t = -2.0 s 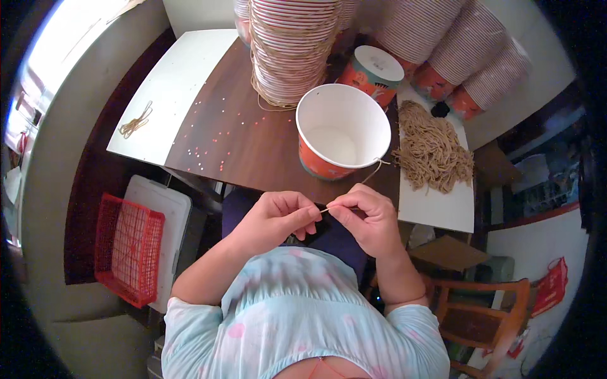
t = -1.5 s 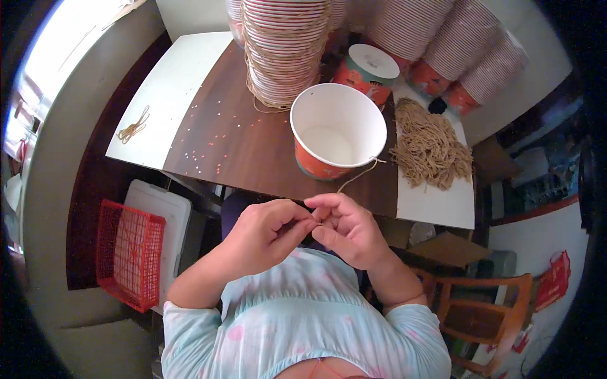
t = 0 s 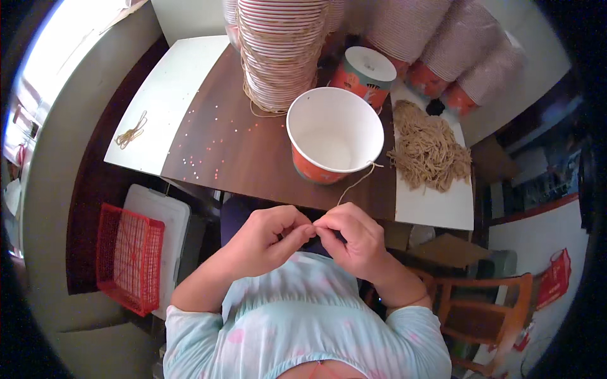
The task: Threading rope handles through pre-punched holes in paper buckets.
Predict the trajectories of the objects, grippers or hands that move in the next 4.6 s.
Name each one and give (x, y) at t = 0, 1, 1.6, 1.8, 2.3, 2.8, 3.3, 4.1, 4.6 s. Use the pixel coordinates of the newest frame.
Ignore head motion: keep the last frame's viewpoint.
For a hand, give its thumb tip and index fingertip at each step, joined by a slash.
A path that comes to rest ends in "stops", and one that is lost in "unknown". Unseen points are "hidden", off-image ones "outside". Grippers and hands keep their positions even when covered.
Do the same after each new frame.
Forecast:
orange paper bucket: (333, 135) (333, 135) (334, 138) (341, 146) (340, 147) (342, 148) (343, 148) (342, 147) (346, 142)
tan rope handle: (346, 190) (355, 187) (365, 176) (385, 186) (384, 190) hidden hidden (385, 124) (377, 113)
left hand: (309, 232)/(306, 234) (306, 237)/(310, 232) (301, 104)/(299, 100) (305, 118)/(306, 118) (296, 109)/(306, 113) (298, 111)/(307, 116) (303, 116)/(311, 117) (289, 156)/(293, 162) (301, 150)/(308, 157)
right hand: (321, 227)/(322, 223) (324, 232)/(324, 227) (344, 119)/(344, 119) (328, 119)/(331, 121) (317, 119)/(320, 123) (320, 117)/(323, 122) (315, 116)/(318, 122) (339, 192)/(344, 153) (352, 179)/(356, 170)

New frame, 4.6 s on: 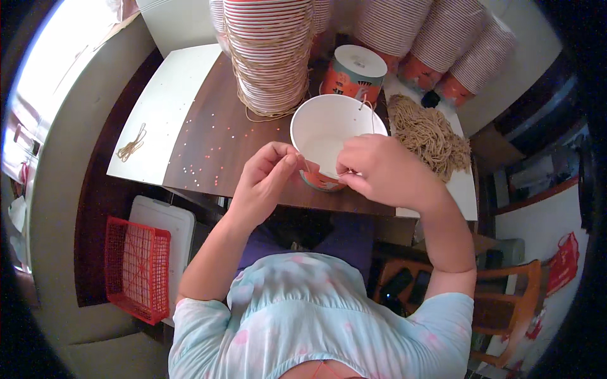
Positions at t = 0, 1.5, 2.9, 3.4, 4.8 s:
orange paper bucket: (337, 142) (335, 148) (275, 143) (280, 145) (282, 141)
tan rope handle: (365, 110) (301, 175) (279, 193) (283, 192) (283, 188)
left hand: (292, 154)/(300, 159) (296, 182)/(295, 178) (283, 197)/(279, 196) (285, 202)/(280, 194) (279, 194)/(276, 190)
right hand: (345, 178)/(349, 169) (314, 180)/(313, 174) (297, 188)/(290, 188) (297, 189)/(291, 194) (300, 188)/(297, 185)

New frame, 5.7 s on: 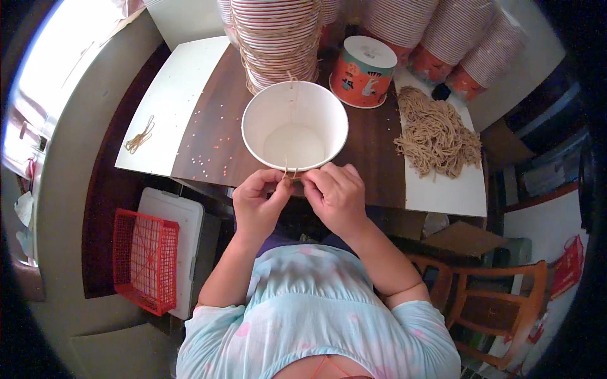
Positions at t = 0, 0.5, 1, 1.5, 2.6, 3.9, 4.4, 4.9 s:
orange paper bucket: (295, 128) (290, 126) (292, 124) (303, 123) (274, 113) outside outside outside
orange paper bucket: (363, 73) (363, 73) (363, 73) (363, 73) (363, 73) (363, 73) (361, 70) (388, 45)
left hand: (284, 179)/(285, 177) (290, 182)/(289, 176) (291, 189)/(288, 182) (272, 188)/(269, 191) (210, 142)/(236, 133) outside outside (338, 120)/(321, 91)
right hand: (308, 180)/(308, 177) (309, 179)/(311, 171) (294, 187)/(299, 177) (303, 174)/(306, 170) (327, 107)/(318, 78) outside (356, 58)/(362, 44) (413, 73)/(426, 71)

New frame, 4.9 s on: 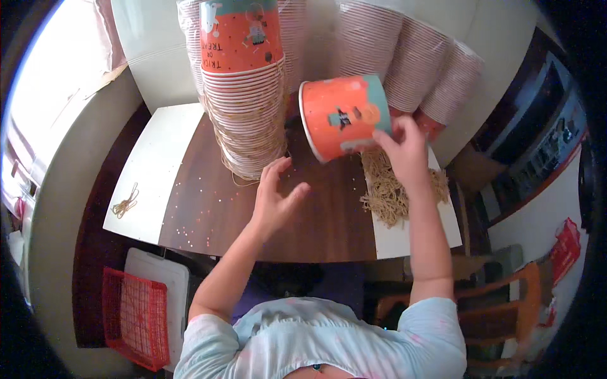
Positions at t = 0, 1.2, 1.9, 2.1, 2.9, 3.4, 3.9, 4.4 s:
orange paper bucket: (344, 117) (284, 208) stops
tan rope handle: hidden hidden hidden hidden (385, 106) (358, 151) (307, 236) (321, 234)
left hand: (306, 190)/(290, 163) (267, 244)/(267, 229) (265, 230)/(265, 217) (269, 224)/(270, 211) (297, 166)/(295, 143) (310, 195)/(316, 203) (309, 202)/(313, 215) (296, 198)/(307, 216)
right hand: (371, 137)/(383, 131) (379, 153)/(383, 152) (382, 161)/(385, 159) (387, 151)/(390, 149) (398, 66)/(396, 75) (398, 106)/(390, 116) (314, 211)/(296, 171) (318, 204)/(316, 202)

